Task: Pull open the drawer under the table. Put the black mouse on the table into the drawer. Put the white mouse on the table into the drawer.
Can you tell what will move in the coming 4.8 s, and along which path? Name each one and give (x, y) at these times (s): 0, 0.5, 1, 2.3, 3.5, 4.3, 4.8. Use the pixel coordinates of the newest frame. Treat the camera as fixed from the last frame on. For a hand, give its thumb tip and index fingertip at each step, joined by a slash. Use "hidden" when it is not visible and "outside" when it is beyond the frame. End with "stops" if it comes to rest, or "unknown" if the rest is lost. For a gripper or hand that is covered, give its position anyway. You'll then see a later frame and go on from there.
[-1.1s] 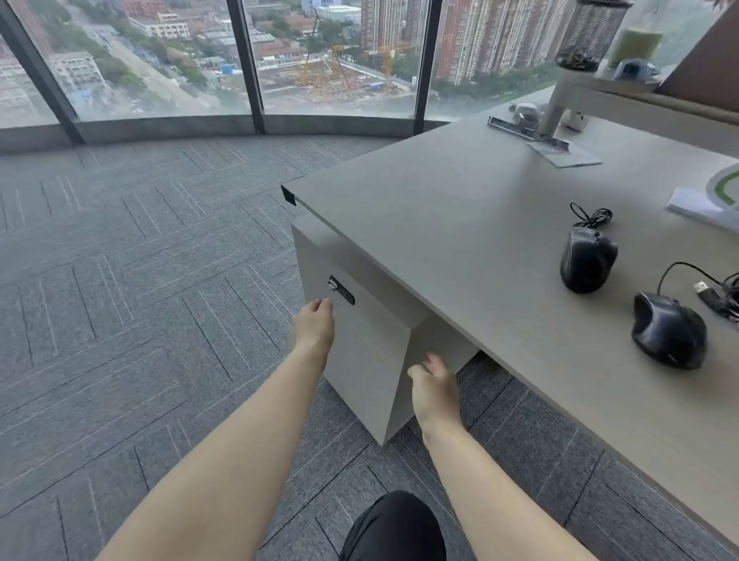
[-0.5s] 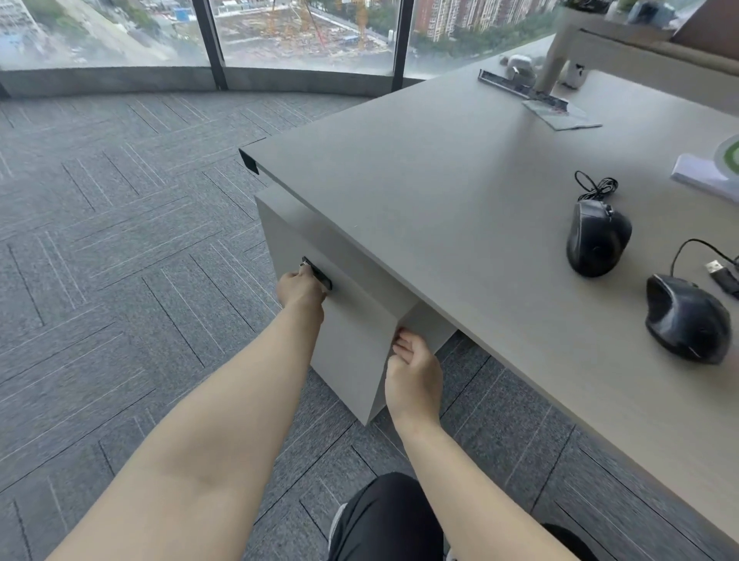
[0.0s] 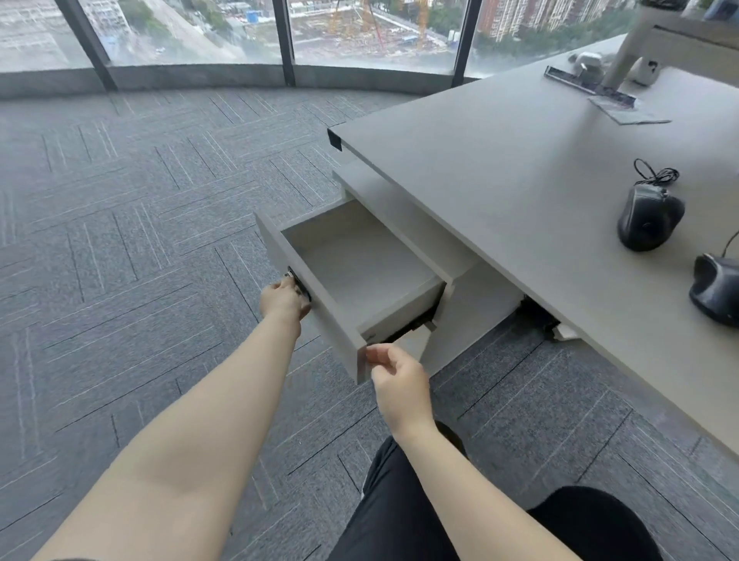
beige desk drawer: (350, 281) (320, 300) (335, 297) stops
black wired mouse: (649, 216) (649, 216) (649, 216) (611, 16) (313, 288) stops
black wired mouse: (718, 289) (718, 289) (718, 289) outside (352, 281) (365, 292) (365, 292)
left hand: (292, 280)/(295, 283) (195, 329)/(206, 329) (306, 238)/(310, 219) (619, 55)/outside (327, 298)/(302, 278) (661, 233)/(664, 225) outside
right hand: (377, 369)/(360, 353) (275, 428)/(252, 431) (512, 292)/(491, 272) outside (352, 294)/(356, 270) outside outside

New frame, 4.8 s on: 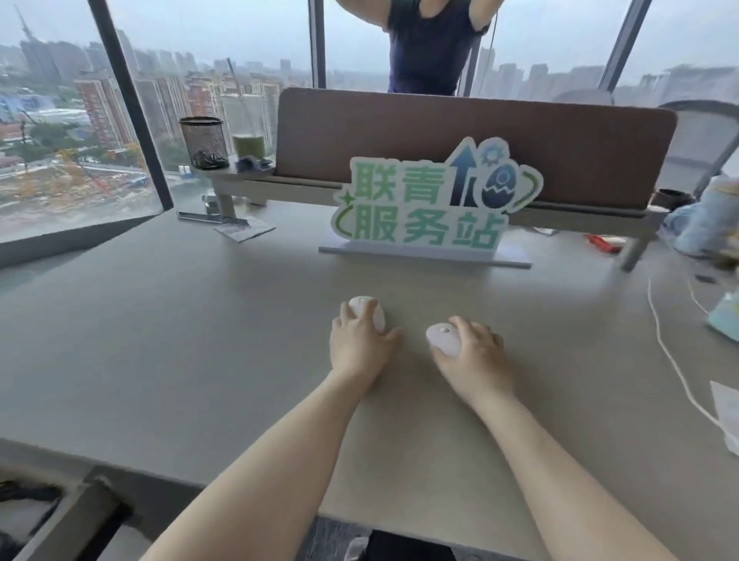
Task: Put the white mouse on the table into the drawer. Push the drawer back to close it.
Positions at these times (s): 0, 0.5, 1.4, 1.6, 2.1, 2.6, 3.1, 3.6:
beige desk drawer: (46, 520) (46, 520) (46, 520) (46, 520) (46, 520) (46, 520) (39, 533) (59, 487)
white wireless mouse: (367, 313) (317, 317) outside outside hidden hidden hidden hidden
white wireless mouse: (446, 340) (394, 336) outside outside outside hidden hidden hidden
left hand: (396, 330)/(375, 306) (325, 332)/(318, 302) outside outside outside outside outside outside
right hand: (435, 349)/(452, 325) (392, 349)/(400, 315) outside outside outside outside outside outside

